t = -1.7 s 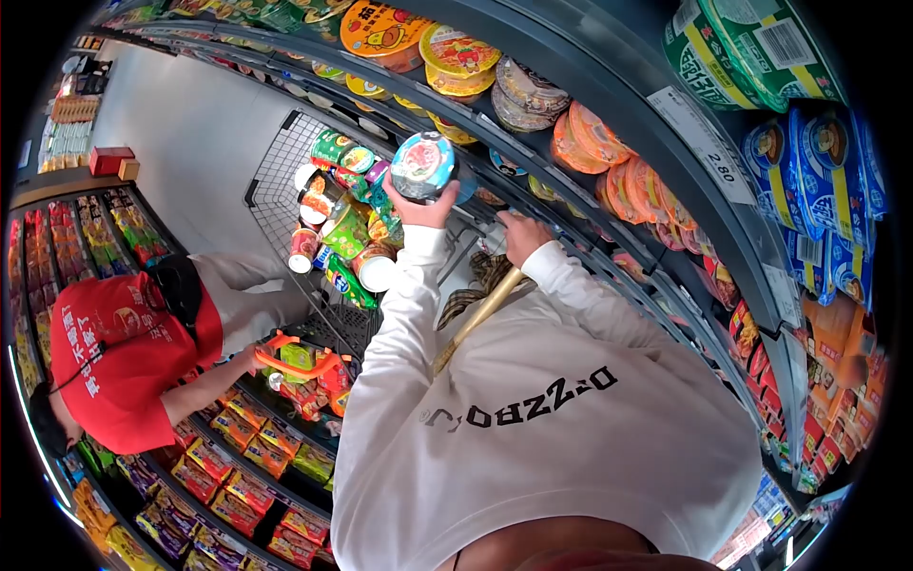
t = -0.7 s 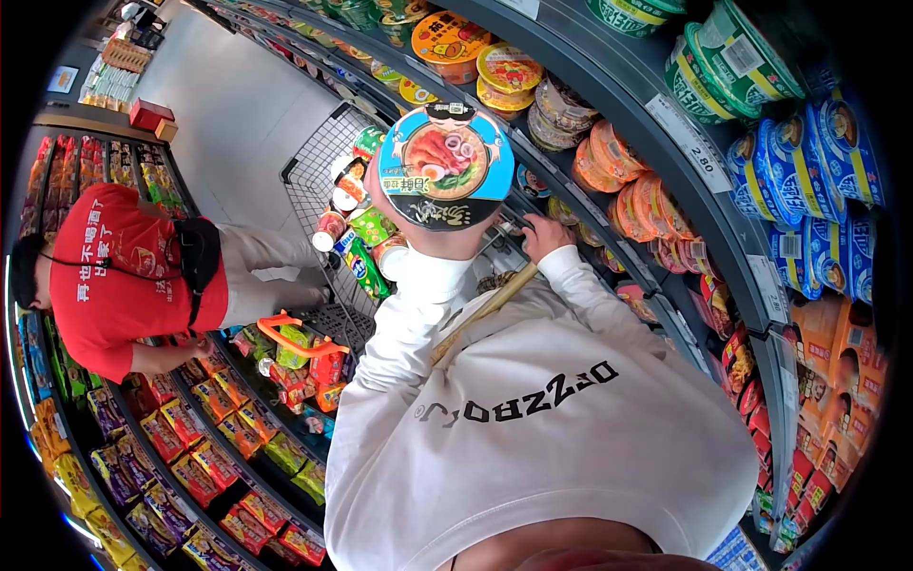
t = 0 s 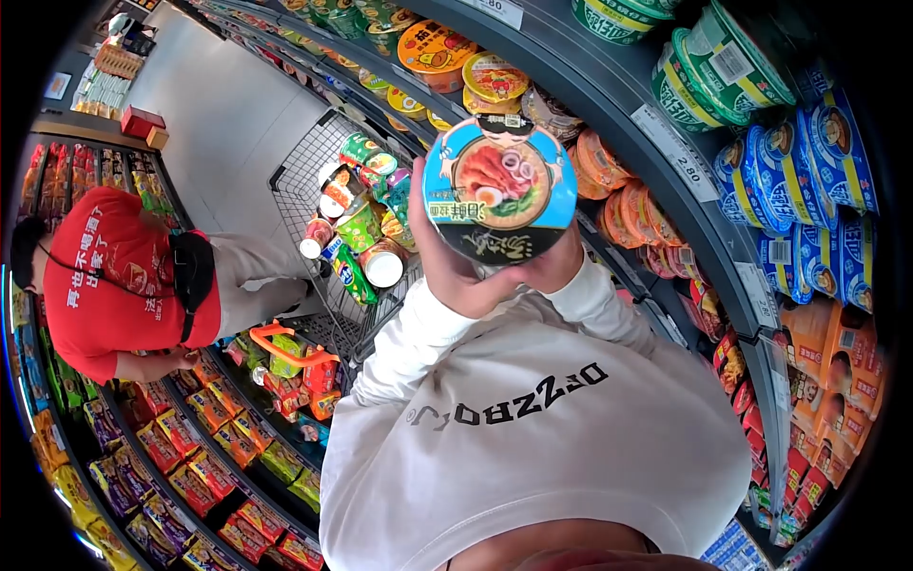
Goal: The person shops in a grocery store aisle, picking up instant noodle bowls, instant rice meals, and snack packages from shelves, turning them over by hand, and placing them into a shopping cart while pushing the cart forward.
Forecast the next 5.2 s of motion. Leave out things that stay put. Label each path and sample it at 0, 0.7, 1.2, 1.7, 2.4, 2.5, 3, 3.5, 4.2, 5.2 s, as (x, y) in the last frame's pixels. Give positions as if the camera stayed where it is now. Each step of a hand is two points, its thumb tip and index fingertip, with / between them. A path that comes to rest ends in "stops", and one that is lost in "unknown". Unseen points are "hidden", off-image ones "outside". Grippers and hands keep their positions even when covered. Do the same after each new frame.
blue and black instant noodle cup: (499, 190) (507, 186) (466, 175) (455, 170) (385, 205) (369, 217) (311, 213) (291, 140) stops
wire shopping cart with gold handle: (359, 231) (359, 231) (359, 231) (359, 231) (359, 231) (359, 231) (360, 212) (349, 203) (315, 183) (267, 150)
left hand: (536, 281)/(405, 163) (534, 274)/(408, 153) (482, 206)/(422, 137) (476, 205)/(417, 138) (390, 212)/(377, 212) (369, 217)/(361, 224) (295, 214)/(311, 212) (334, 252)/(335, 248) (337, 275)/(342, 288) (285, 204)/(259, 191)
right hand: (492, 249)/(513, 175) (512, 231)/(534, 147) (494, 202)/(497, 146) (489, 175)/(483, 148) (450, 234)/(443, 210) (456, 253)/(449, 237) (453, 260)/(456, 257) (438, 248)/(444, 246) (388, 202)/(397, 203) (324, 142)/(319, 129)

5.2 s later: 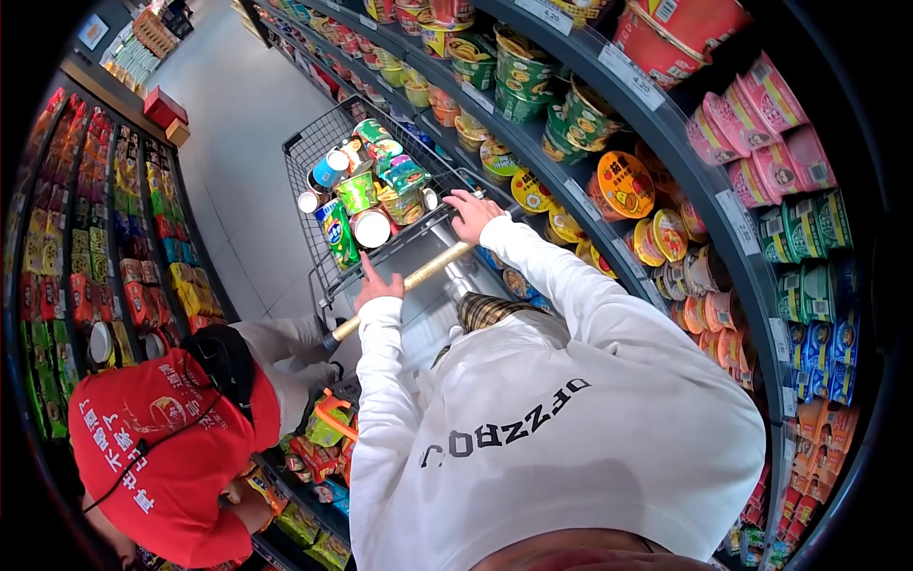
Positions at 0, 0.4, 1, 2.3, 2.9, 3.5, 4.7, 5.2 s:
yellow and green instant noodle bowl: (419, 94) (419, 94) (419, 94) (419, 94) (419, 94) (420, 100) (362, 78) (312, 59)
wire shopping cart with gold handle: (377, 204) (364, 186) (346, 162) (321, 137) (317, 136) (311, 133) (307, 145) (307, 145)
left hand: (394, 276)/(357, 251) (373, 251)/(344, 238) (346, 221)/(324, 211) (302, 172)/(285, 161) (294, 160)/(287, 143) (295, 134)/(294, 119) (334, 66)/(323, 59) (269, 54)/(265, 49)
right hand: (459, 219)/(449, 199) (437, 196)/(434, 184) (406, 168)/(403, 157) (351, 129)/(350, 122) (368, 88)/(378, 67) (421, 80)/(426, 90) (357, 61)/(368, 69) (297, 30)/(317, 27)

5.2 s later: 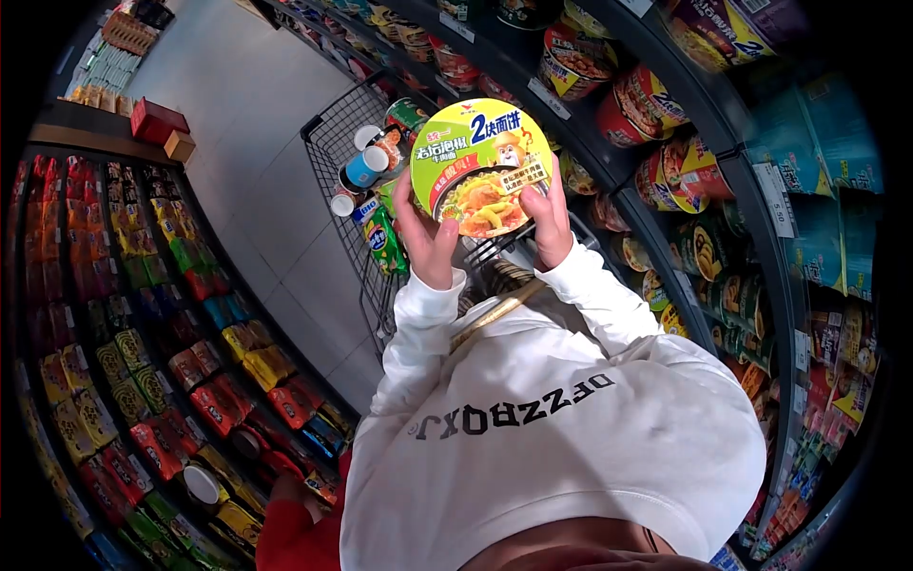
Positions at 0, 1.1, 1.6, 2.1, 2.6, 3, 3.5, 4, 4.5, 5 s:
blue and black instant noodle cup: (364, 168) (364, 168) (364, 168) (364, 168) (364, 168) (364, 168) (364, 168) (365, 165) (283, 93) (283, 93)
yellow and green instant noodle bowl: (481, 168) (461, 205) (478, 206) (456, 224) (379, 242) (347, 204) (331, 146) (272, 87) stops
wire shopping cart with gold handle: (399, 214) (399, 214) (399, 214) (399, 214) (422, 210) (420, 208) (427, 207) (422, 203) (410, 191) (386, 166)
left hand: (453, 219)/(409, 167) (418, 279)/(372, 204) (453, 248)/(397, 188) (473, 247)/(404, 189) (389, 250)/(350, 251) (346, 200)/(329, 214) (331, 142)/(305, 153) (358, 183)/(343, 171) (433, 258)/(427, 240) (417, 279)/(401, 264)
right hand: (527, 186)/(528, 143) (513, 293)/(533, 155) (529, 215)/(530, 161) (488, 228)/(490, 189) (506, 288)/(507, 279) (507, 289)/(516, 290) (507, 288)/(515, 289) (505, 289)/(516, 291) (486, 269)/(498, 269) (446, 227)/(459, 228)

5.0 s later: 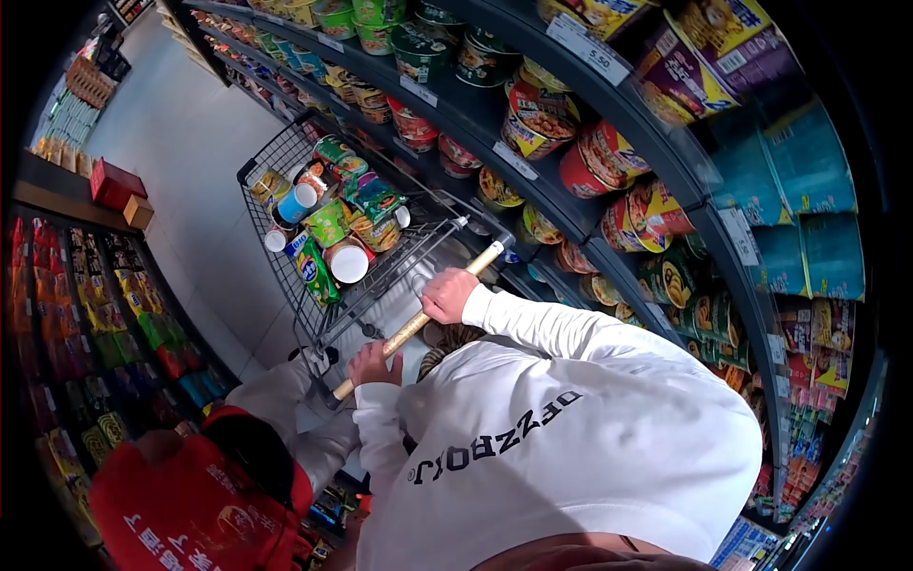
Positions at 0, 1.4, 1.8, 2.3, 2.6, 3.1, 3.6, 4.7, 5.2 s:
wire shopping cart with gold handle: (352, 236) (281, 171) (264, 156) (251, 152) (254, 155) (237, 150) stops
left hand: (403, 353)/(385, 340) (297, 244)/(290, 245) (268, 221)/(265, 223) (251, 205)/(248, 208) (257, 204)/(254, 206) (338, 90)/(337, 83) (371, 91)/(357, 91) (364, 86)/(349, 80) (348, 89)/(340, 92)
right hand: (427, 301)/(438, 300) (313, 212)/(325, 209) (282, 185)/(297, 183) (260, 167)/(271, 168) (266, 150)/(266, 151) (343, 108)/(346, 111) (365, 120)/(370, 124) (397, 117)/(388, 128) (389, 96)/(371, 112)

